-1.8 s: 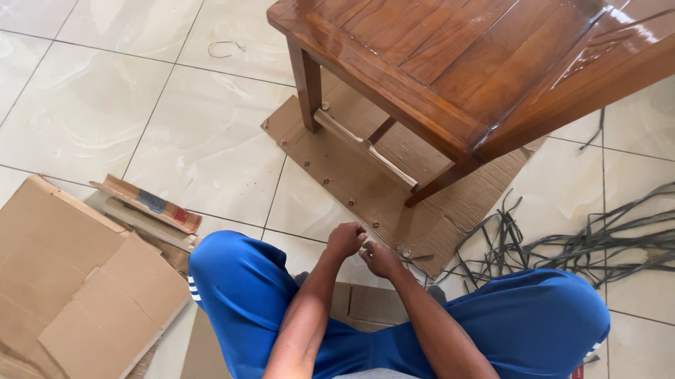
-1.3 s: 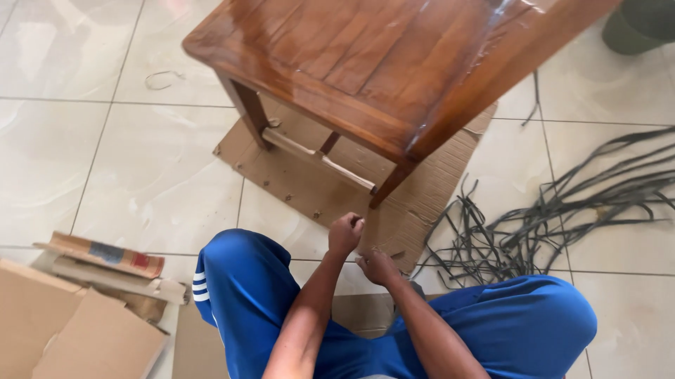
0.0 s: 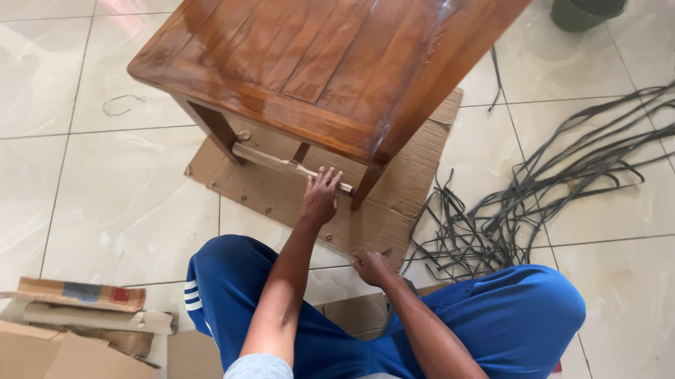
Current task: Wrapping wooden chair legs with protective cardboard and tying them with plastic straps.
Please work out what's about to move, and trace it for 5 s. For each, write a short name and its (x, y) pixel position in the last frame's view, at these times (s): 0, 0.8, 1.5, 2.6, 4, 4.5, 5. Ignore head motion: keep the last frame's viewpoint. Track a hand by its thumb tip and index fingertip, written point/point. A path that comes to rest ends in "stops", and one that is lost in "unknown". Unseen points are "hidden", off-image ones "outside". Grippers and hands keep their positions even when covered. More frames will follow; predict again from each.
folded cardboard strip with red and blue print: (80, 294) (80, 294) (80, 294) (134, 245) (396, 188) (392, 176) (386, 178)
left hand: (335, 198)/(340, 174) (281, 256)/(272, 245) (215, 311)/(202, 310) (193, 264)/(184, 256) (386, 191)/(378, 180) (407, 182)/(378, 153) (407, 182)/(397, 161)
right hand: (353, 265)/(354, 262) (320, 285)/(320, 278) (295, 302)/(297, 293) (287, 281)/(287, 270) (387, 197)/(399, 174) (388, 189)/(409, 158) (369, 191)/(396, 167)

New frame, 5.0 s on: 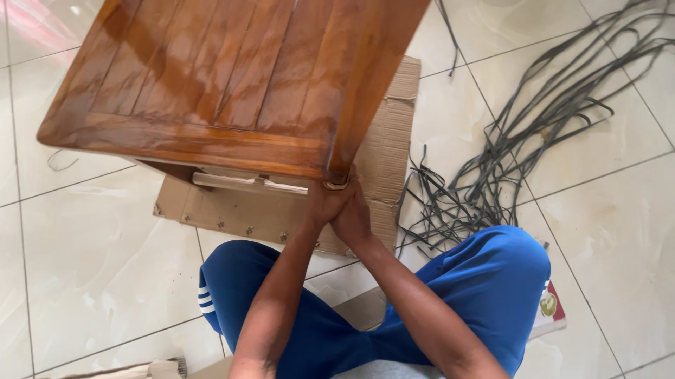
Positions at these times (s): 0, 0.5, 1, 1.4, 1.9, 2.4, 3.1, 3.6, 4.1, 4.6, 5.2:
short black plastic strap: hidden hidden hidden hidden hidden (410, 191) (389, 184) (386, 195) (418, 145) (363, 179) hidden
left hand: (359, 185)/(345, 165) (363, 178)/(345, 156) (381, 225)/(360, 214) (385, 252)/(380, 240) (396, 262)/(394, 243) (403, 282)/(408, 274) (391, 190)/(389, 184) (377, 189)/(379, 189) (357, 207)/(313, 175) (357, 194)/(334, 167) (356, 190)/(321, 163)
right hand: (324, 203)/(346, 171) (359, 242)/(367, 217) (398, 239)/(405, 232) (416, 235)/(414, 234) (423, 216)/(424, 210) (414, 198)/(414, 196) (390, 194)/(389, 189) (406, 197)/(405, 198) (427, 148)/(428, 148) (363, 180)/(354, 169) (335, 186)/(345, 148)

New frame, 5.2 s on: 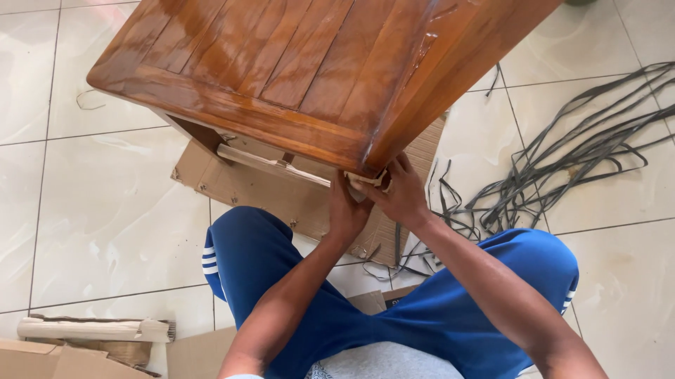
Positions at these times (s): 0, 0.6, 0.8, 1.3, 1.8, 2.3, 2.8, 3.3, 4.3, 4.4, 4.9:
folded cardboard strip with red and blue print: (363, 184) (365, 186) (364, 186) (363, 188) (362, 184) (353, 195) stops
left hand: (375, 190)/(346, 157) (379, 192)/(358, 159) (372, 195)/(355, 162) (374, 191)/(366, 165) (374, 196)/(358, 160) (337, 189)/(341, 158) (347, 176)/(356, 170) (340, 174)/(344, 161) (348, 175)/(357, 165) (347, 174)/(355, 167) (343, 171)/(346, 173)
right hand: (356, 181)/(373, 146) (353, 190)/(371, 164) (352, 193)/(373, 166) (349, 197)/(368, 161) (355, 195)/(365, 167) (346, 177)/(366, 160) (349, 176)/(366, 163) (348, 177)/(368, 159) (343, 185)/(363, 160) stops

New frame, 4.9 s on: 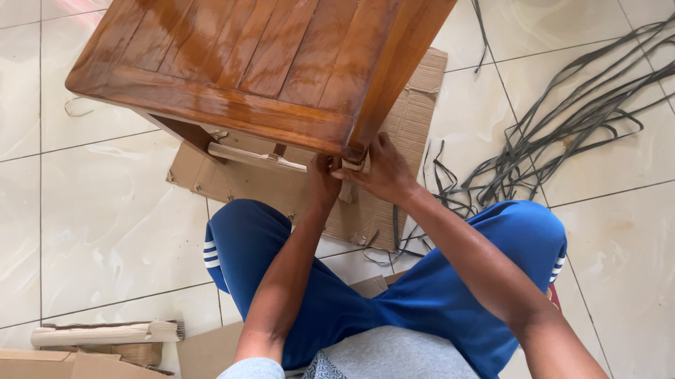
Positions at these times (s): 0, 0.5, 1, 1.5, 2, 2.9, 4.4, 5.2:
short black plastic strap: hidden (359, 170) (342, 167) (336, 160) (353, 173) stops
left hand: (338, 156)/(341, 158) (335, 152)/(333, 154) (335, 153)/(337, 158) (322, 165)/(327, 157) (344, 171)/(347, 169) (355, 179)/(353, 177) (365, 193)/(363, 188) (354, 182)/(355, 178)
right hand: (334, 168)/(359, 139) (353, 187)/(366, 167) (341, 178)/(354, 157) (343, 168)/(362, 156) (356, 171)/(368, 150) (367, 181)/(363, 178) (353, 172)/(355, 175) (367, 185)/(355, 176)

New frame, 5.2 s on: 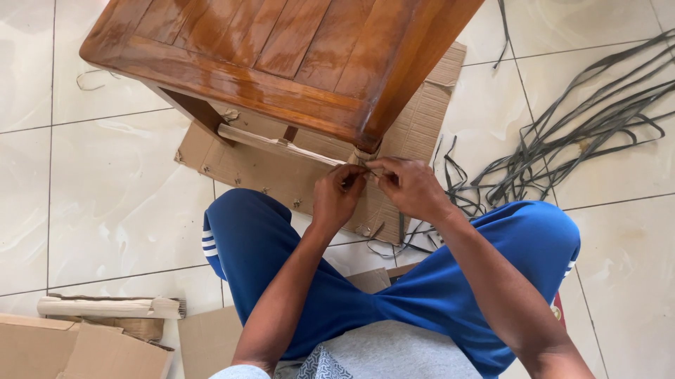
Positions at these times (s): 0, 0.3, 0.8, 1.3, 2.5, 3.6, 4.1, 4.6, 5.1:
left hand: (366, 177)/(367, 173) (363, 174)/(361, 174) (363, 170)/(361, 173) (355, 160)/(361, 166) (365, 176)/(363, 165) (359, 181)/(363, 178) (351, 178)/(364, 165) (357, 178)/(367, 172) (360, 166)/(365, 163)
right hand: (379, 181)/(368, 171) (383, 178)/(369, 172) (371, 175)/(372, 173) (372, 167)/(372, 169) (376, 166)/(371, 164) (387, 146)/(384, 146) (387, 151)/(385, 146) (376, 168)/(374, 163) (375, 162)/(371, 159)

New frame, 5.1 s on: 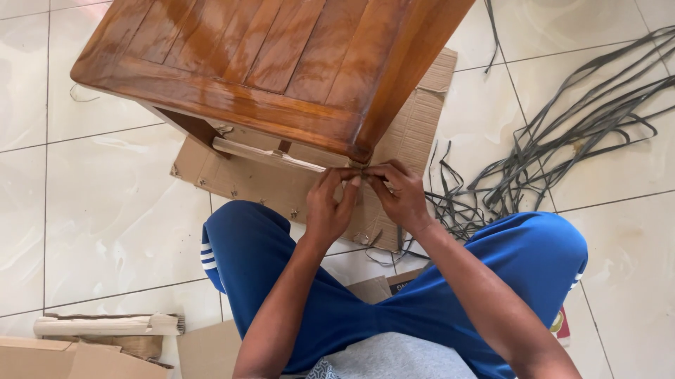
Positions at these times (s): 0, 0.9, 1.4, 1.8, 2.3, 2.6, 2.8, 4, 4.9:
left hand: (356, 179)/(361, 176) (359, 167)/(364, 168) (359, 167)/(362, 168) (359, 167)/(363, 167) (357, 168)/(361, 166) (357, 174)/(361, 171) (356, 175)/(360, 171) (353, 175)/(356, 171) (387, 211)/(385, 211)
right hand: (371, 174)/(366, 171) (368, 175)/(368, 171) (368, 172)/(369, 168) (368, 175)/(366, 170) (369, 177)/(367, 172) (367, 179)/(367, 172) (367, 179)/(366, 172) (380, 171)/(376, 167) (401, 202)/(401, 199)

